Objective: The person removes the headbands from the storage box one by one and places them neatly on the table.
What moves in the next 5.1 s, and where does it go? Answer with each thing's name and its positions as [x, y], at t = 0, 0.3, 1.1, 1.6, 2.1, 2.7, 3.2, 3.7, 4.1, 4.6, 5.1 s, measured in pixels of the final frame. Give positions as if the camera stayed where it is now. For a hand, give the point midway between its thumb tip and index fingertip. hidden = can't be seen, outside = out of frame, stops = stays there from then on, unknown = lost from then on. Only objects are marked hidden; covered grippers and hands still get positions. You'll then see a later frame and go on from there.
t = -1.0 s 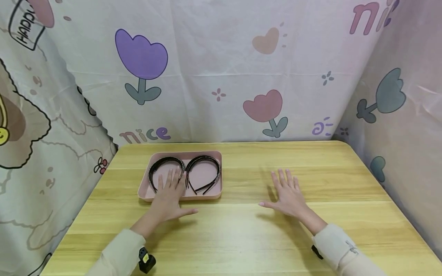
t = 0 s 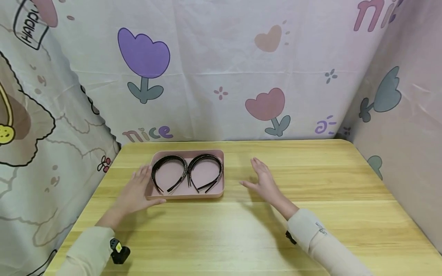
black toothed headband: [206, 170] [206, 170] [206, 170] [206, 170] [206, 169] [205, 170] [204, 170] [205, 170] [206, 167] [215, 165] [233, 162]
right hand: [242, 171] [233, 168] [209, 158] [211, 158] [210, 157] [209, 160] [213, 160] [212, 160] [212, 155] [220, 152] [238, 151]

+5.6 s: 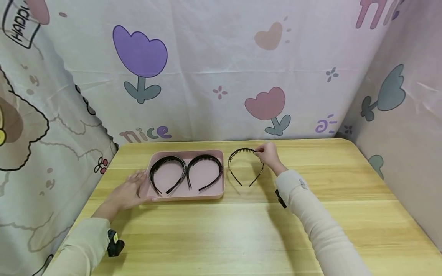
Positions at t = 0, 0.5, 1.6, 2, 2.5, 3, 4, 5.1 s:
right hand: [251, 153] [249, 159] [248, 160] [248, 159] [244, 151] [229, 146] [208, 154] [210, 160]

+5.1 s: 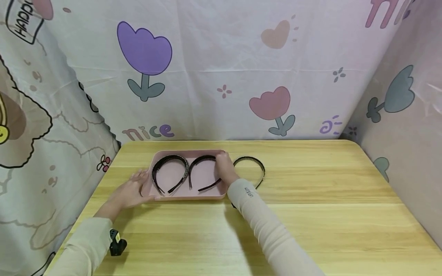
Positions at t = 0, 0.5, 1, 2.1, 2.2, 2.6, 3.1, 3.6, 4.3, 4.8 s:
black toothed headband: [207, 171] [206, 172] [207, 173] [208, 170] [209, 170] [217, 168] [227, 168] [237, 168] [256, 170] [273, 171]
right hand: [213, 160] [215, 164] [214, 159] [216, 157] [217, 156] [222, 156] [232, 155] [242, 156] [261, 158] [278, 159]

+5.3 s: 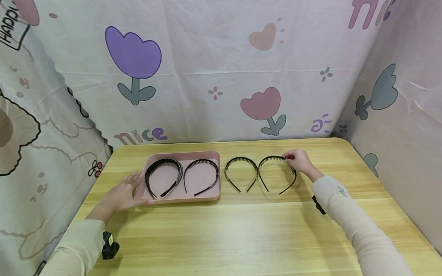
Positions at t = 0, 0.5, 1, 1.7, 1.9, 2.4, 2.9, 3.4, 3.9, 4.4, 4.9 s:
right hand: [280, 160] [283, 160] [282, 159] [280, 158] [280, 157] [277, 154] [265, 157] [251, 158] [237, 157] [225, 155] [215, 154]

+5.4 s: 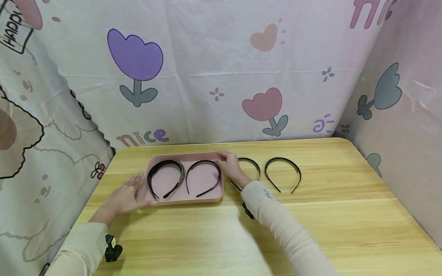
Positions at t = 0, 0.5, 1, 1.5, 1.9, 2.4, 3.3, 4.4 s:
black toothed headband: [204, 176] [204, 176] [204, 177] [202, 177] [203, 179] [202, 178] [204, 175] [213, 174]
right hand: [210, 157] [206, 159] [206, 165] [209, 170] [209, 169] [208, 166] [209, 160] [218, 156]

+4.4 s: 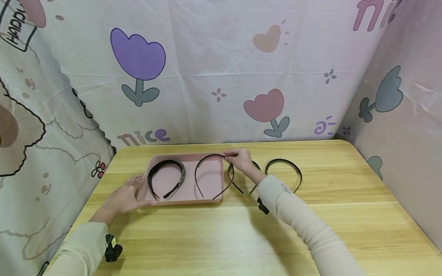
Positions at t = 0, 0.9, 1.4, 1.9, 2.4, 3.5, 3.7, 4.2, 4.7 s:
black toothed headband: [214, 174] [239, 176] [252, 170] [268, 172] [287, 173] [318, 174] [320, 176] stops
right hand: [220, 157] [245, 160] [259, 155] [276, 157] [297, 160] [324, 160] [325, 161] [327, 164] [328, 163]

